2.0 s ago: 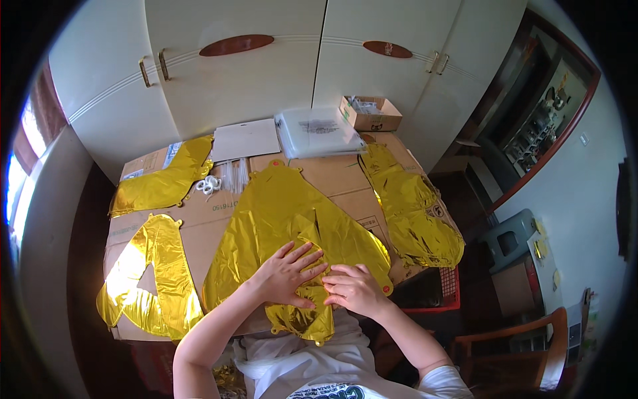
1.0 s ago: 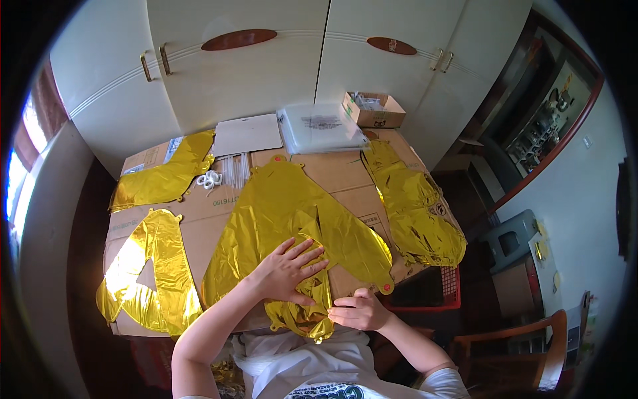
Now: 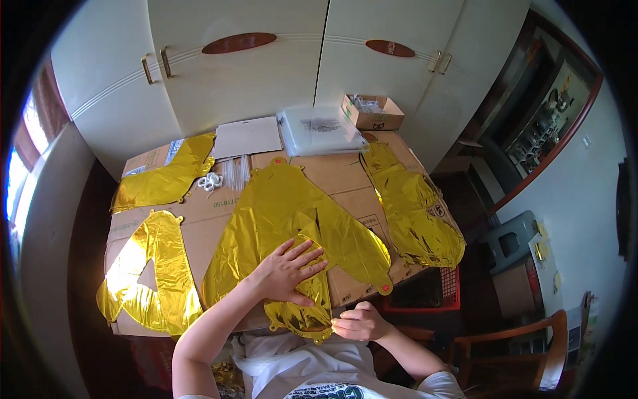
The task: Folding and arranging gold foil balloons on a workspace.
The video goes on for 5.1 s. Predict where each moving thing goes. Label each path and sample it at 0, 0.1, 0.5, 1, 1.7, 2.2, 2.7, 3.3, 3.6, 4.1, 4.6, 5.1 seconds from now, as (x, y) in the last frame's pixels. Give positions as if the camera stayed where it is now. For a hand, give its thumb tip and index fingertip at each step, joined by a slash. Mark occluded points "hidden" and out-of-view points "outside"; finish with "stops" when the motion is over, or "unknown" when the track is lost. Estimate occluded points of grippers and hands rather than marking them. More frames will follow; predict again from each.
large gold foil letter balloon: (294, 241) (294, 242) (292, 240) (285, 232) (287, 233) (289, 233) (284, 231) (282, 230) (280, 231) (279, 235) stops
right hand: (339, 327)/(336, 329) (338, 327)/(336, 329) (341, 318)/(342, 308) (333, 253)/(331, 237) (331, 263)/(332, 239) (368, 258)/(381, 234) (336, 261)/(343, 241) (341, 239)/(341, 221) (333, 248)/(331, 227) (316, 257)/(317, 230) (315, 256)/(317, 230) (320, 255)/(319, 234)

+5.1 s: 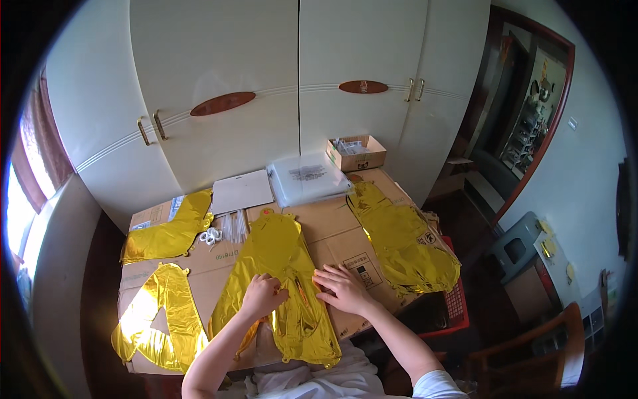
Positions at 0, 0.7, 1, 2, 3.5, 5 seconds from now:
left hand: (285, 293)/(277, 290) (291, 295)/(281, 289) (297, 276)/(286, 268) (301, 238)/(294, 238) (297, 238)/(296, 231) (314, 257)/(299, 225)
right hand: (318, 296)/(315, 277) (321, 303)/(320, 281) (321, 305)/(320, 282) (322, 303)/(316, 289) (332, 315)/(322, 302) (332, 318)/(322, 304)

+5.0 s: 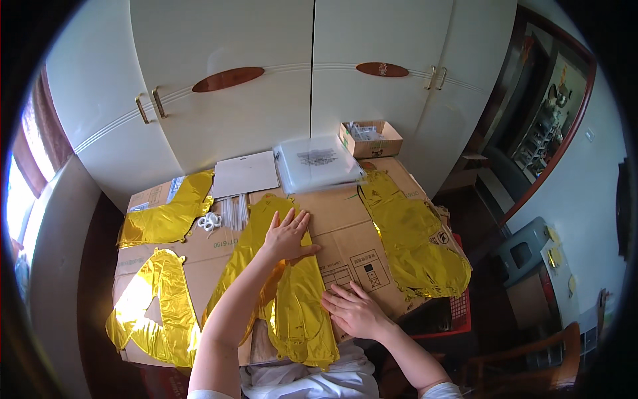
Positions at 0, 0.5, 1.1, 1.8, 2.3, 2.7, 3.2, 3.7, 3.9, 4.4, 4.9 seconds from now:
right hand: (334, 317)/(324, 301) (338, 320)/(330, 310) (319, 264)/(328, 256) (325, 296)/(336, 270) (327, 308)/(333, 277) (327, 310)/(322, 274) (328, 310)/(325, 289) (331, 314)/(328, 300) stops

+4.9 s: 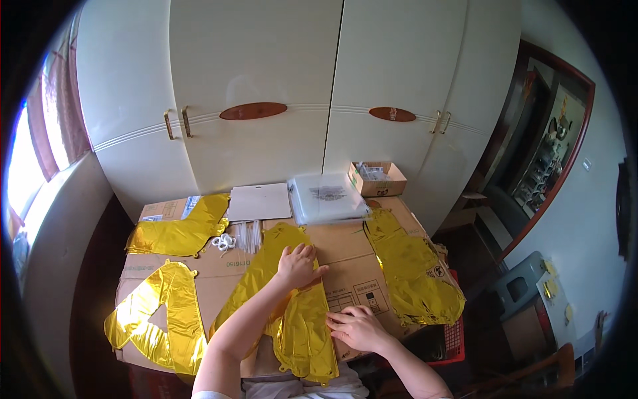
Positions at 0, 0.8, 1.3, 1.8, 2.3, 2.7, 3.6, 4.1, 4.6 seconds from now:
large gold foil letter balloon: (283, 295) (284, 305) (284, 303) (287, 302) (282, 306) (281, 308) (292, 307) stops
left hand: (327, 268)/(313, 249) (267, 342)/(260, 308) (271, 343)/(262, 312) (270, 343)/(262, 313) (245, 354)/(230, 330) (241, 369)/(217, 357) (279, 358)/(270, 355) (302, 356)/(292, 340) (285, 353)/(255, 301)
right hand: (333, 334)/(329, 322) (340, 333)/(339, 327) (278, 339)/(271, 324) (286, 335)/(280, 322) (286, 302)/(278, 295) (274, 271)/(264, 269) (288, 301)/(290, 288) (296, 318)/(300, 309) (294, 324)/(286, 314)

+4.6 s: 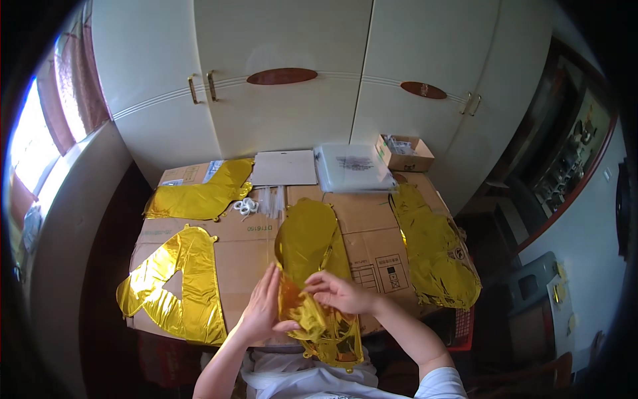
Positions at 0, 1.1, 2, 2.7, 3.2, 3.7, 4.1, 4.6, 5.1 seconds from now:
left hand: (302, 325)/(276, 268) (289, 325)/(286, 303) (287, 303)/(283, 281) (294, 284)/(293, 260) (299, 287)/(295, 260) (306, 308)/(305, 269) (309, 312)/(308, 273) unknown
right hand: (313, 295)/(306, 284) (304, 315)/(297, 315) (350, 266)/(345, 253) (343, 275)/(340, 256) (343, 277)/(341, 257) (342, 278)/(342, 255) (340, 281)/(342, 255) (351, 300)/(348, 278) (354, 305)/(347, 289)

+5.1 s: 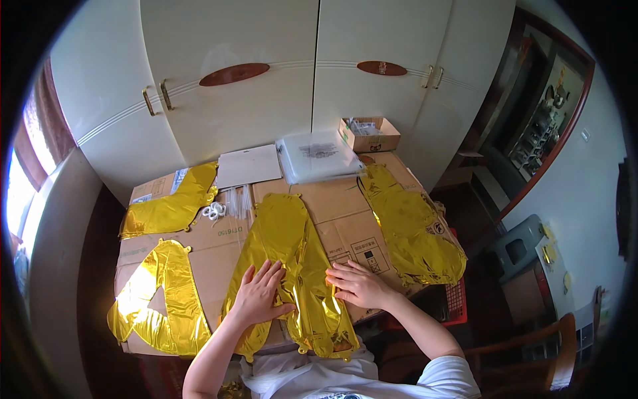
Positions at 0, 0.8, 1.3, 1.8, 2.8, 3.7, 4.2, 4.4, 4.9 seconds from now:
right hand: (337, 295)/(328, 280) (334, 296)/(326, 273) (329, 323)/(307, 305) (300, 342)/(292, 318) (324, 315)/(322, 300) (387, 293)/(380, 271) (384, 295)/(375, 270) (375, 297)/(366, 272) (336, 289)/(329, 276)

